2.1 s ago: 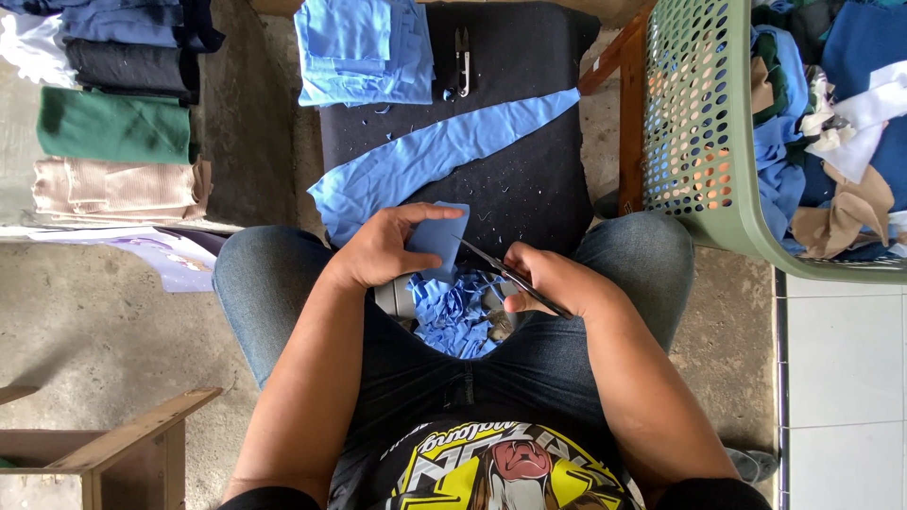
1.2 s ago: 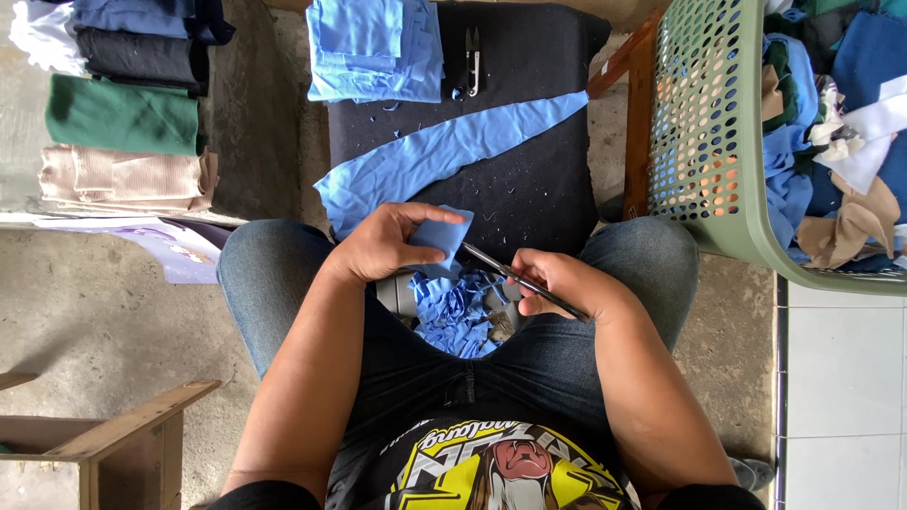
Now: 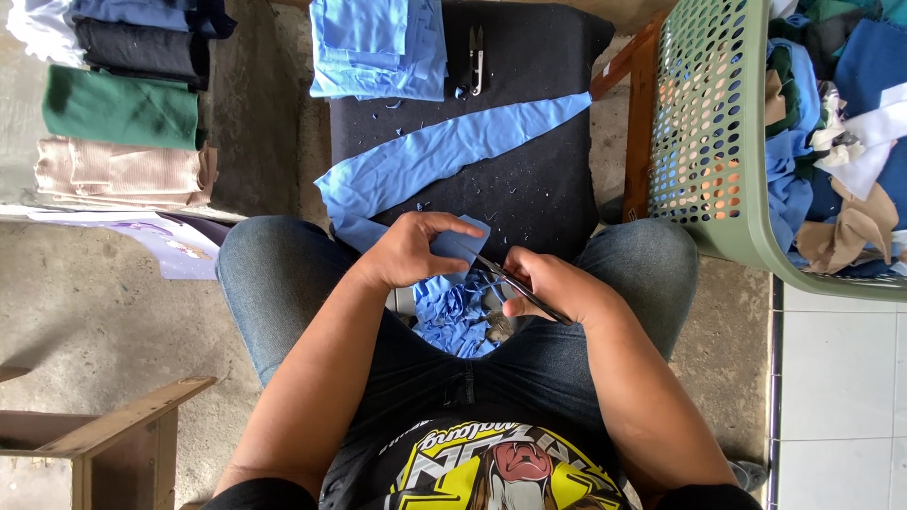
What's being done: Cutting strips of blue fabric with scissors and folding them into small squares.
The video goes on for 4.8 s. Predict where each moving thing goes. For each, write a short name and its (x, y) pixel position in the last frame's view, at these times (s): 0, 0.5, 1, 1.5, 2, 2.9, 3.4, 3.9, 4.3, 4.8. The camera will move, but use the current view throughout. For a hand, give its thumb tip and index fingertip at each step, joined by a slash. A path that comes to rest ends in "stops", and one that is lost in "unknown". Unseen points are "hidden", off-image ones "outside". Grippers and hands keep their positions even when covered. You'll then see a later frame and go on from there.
black-handled scissors: (516, 285) (516, 289) (509, 289) (489, 309) (488, 311) (536, 240) (535, 235) (535, 222) stops
light blue fabric strip: (459, 245) (460, 246) (461, 248) (453, 254) (450, 257) (455, 241) (460, 240) (474, 263) (458, 253) (494, 245)
left hand: (469, 266)/(483, 231) (471, 267)/(485, 233) (475, 269)/(486, 235) (470, 273)/(470, 249) (466, 280)/(464, 260) (473, 263)/(478, 214) (473, 266)/(479, 207) (477, 299)/(496, 249) (476, 268)/(480, 213) (485, 296)/(479, 257)
right hand: (494, 317)/(505, 281) (489, 319)/(498, 280) (492, 321)/(497, 282) (503, 332)/(495, 289) (482, 318)/(496, 293) (517, 260)/(544, 248) (531, 254)/(551, 246) (499, 263)/(491, 252) (460, 302)/(467, 241) (511, 240)/(505, 239)

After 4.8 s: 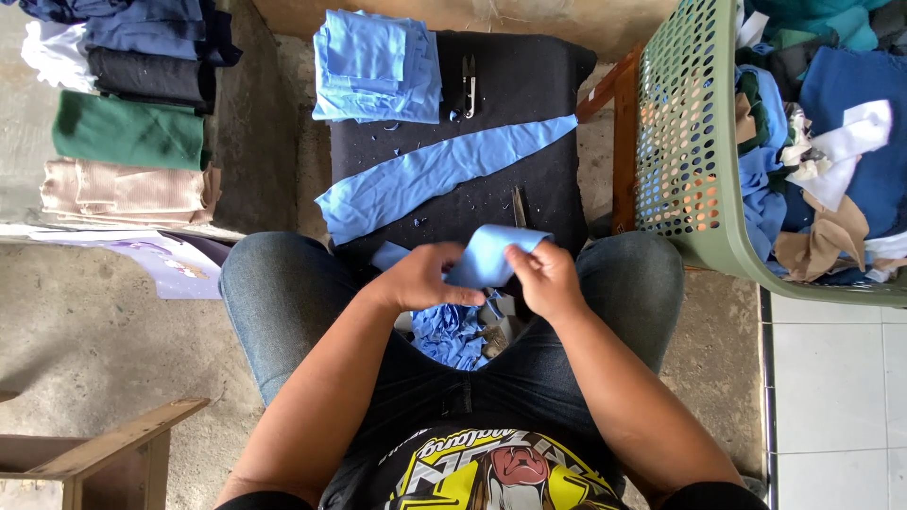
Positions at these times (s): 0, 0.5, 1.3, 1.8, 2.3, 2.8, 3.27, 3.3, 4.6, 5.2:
left hand: (481, 303)/(475, 267) (480, 257)/(486, 264) (473, 259)/(475, 233) (467, 247)/(469, 226) (462, 234)/(472, 239) (489, 263)/(487, 252) (484, 266)/(482, 251) (482, 264)/(481, 251) (448, 257)/(482, 249) (478, 264)/(474, 232)
right hand: (505, 250)/(500, 250) (493, 266)/(509, 217) (489, 272)/(492, 229) (495, 259)/(496, 236) (497, 259)/(500, 244) (496, 247)/(499, 230) (497, 264)/(502, 235) (498, 262)/(501, 236) (518, 253)/(513, 218) (493, 272)/(499, 236)

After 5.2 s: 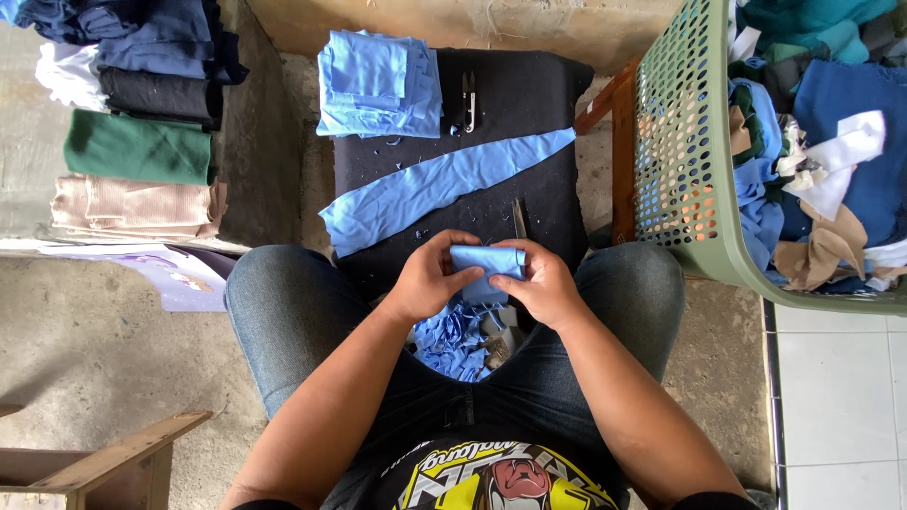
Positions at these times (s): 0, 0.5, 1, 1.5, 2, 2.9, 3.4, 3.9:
light blue fabric strip: (488, 266) (484, 262) (470, 237) (409, 151) (384, 73) stops
left hand: (479, 276)/(475, 245) (470, 268)/(468, 248) (456, 245)/(439, 216) (397, 190)/(366, 181) (425, 222)/(410, 198) (438, 237)/(420, 209) (460, 281)/(453, 221) (457, 290)/(451, 225)
right hand: (494, 284)/(499, 248) (496, 270)/(497, 252) (482, 239)/(482, 231) (388, 141)/(397, 122) (366, 58)/(368, 34) (520, 201)/(533, 193) (543, 153)/(545, 143) (537, 144)/(542, 137)

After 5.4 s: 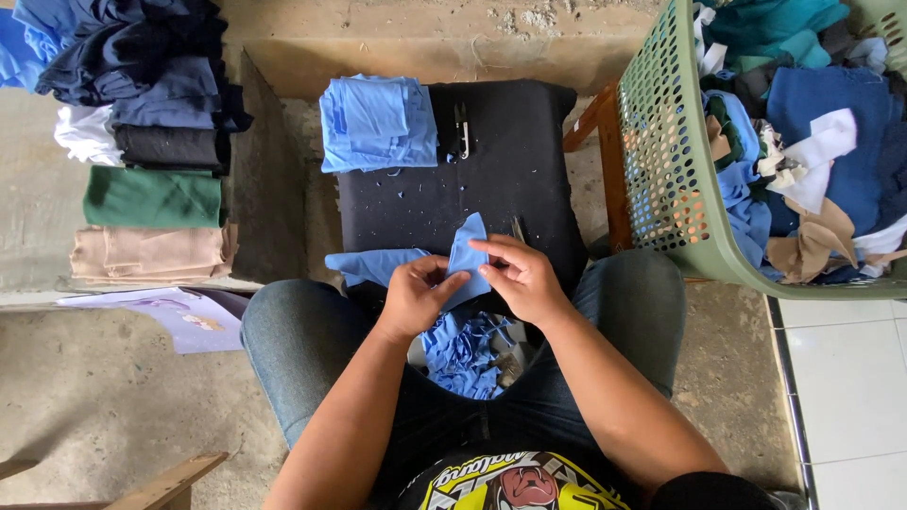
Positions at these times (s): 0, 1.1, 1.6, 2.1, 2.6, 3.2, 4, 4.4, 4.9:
left hand: (466, 276)/(463, 272) (460, 271)/(447, 242) (448, 262)/(442, 239) (440, 264)/(429, 249) (446, 265)/(435, 244) (449, 266)/(439, 236) (453, 262)/(442, 236) (456, 269)/(452, 243) (460, 265)/(461, 254)
right hand: (481, 270)/(472, 242) (480, 278)/(483, 220) (461, 279)/(464, 270) (455, 283)/(448, 288) (448, 282)/(453, 273) (462, 267)/(472, 267) (461, 267)/(469, 264) (466, 263)/(470, 262) (480, 261)/(476, 253)

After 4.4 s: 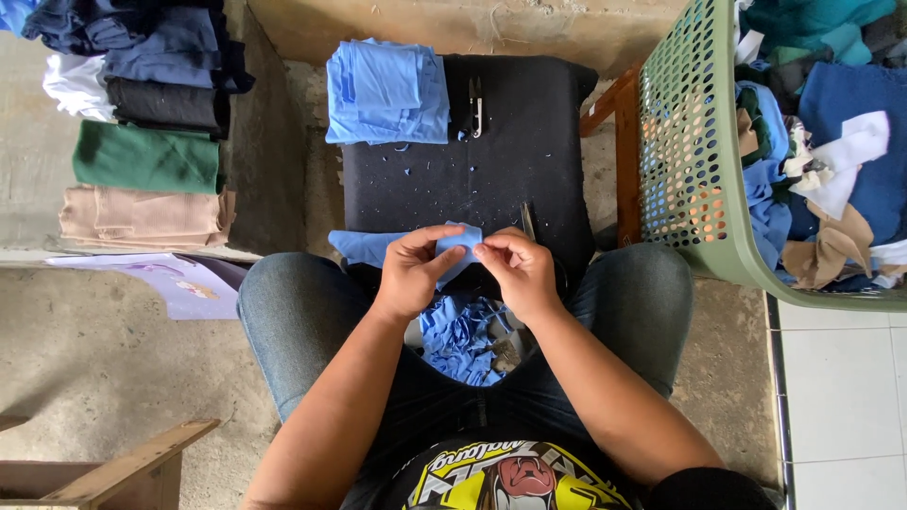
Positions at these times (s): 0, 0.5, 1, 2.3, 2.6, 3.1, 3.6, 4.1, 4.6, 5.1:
black-handled scissors: (530, 228) (530, 228) (525, 254) (547, 329) (541, 332) (550, 328) (547, 328) (543, 328) (544, 337) (528, 338)
long tapered blue fabric strip: (452, 254) (455, 258) (445, 260) (458, 274) (459, 275) (456, 273) (461, 275) (461, 277) (460, 285) (453, 287)
left hand: (463, 253)/(460, 226) (467, 250)/(468, 238) (467, 267)/(459, 240) (476, 299)/(483, 266) (477, 301)/(484, 268) (474, 299)/(479, 264) (480, 304)/(485, 268) (482, 303)/(489, 268) (481, 311)/(488, 280) (478, 314)/(483, 288)
right hand: (473, 248)/(477, 247) (488, 246)/(484, 238) (528, 282)/(555, 239) (525, 367)/(493, 298) (531, 374)/(487, 298) (531, 371)/(489, 296) (522, 372)/(483, 293) (526, 370)/(478, 294) (529, 382)/(470, 303) (537, 385)/(478, 316)

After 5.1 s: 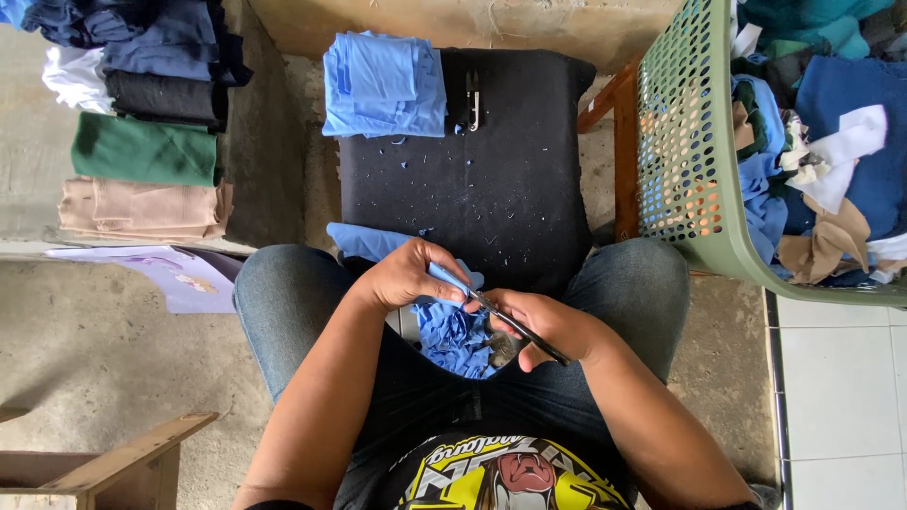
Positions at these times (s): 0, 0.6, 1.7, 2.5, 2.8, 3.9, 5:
black-handled scissors: (505, 317) (489, 318) (483, 316) (480, 320) (480, 320) (477, 322) (480, 327)
left hand: (469, 304)/(475, 279) (467, 307)/(463, 291) (460, 305)/(461, 288) (459, 309)/(458, 291) (458, 312)/(459, 293) (454, 311)/(455, 294) (450, 314)/(450, 296)
right hand: (525, 374)/(470, 307) (474, 342)/(482, 328) (520, 358)/(473, 341) (470, 350)/(479, 347) (469, 354)/(481, 354) (463, 349)/(483, 354) (462, 345)/(485, 353)

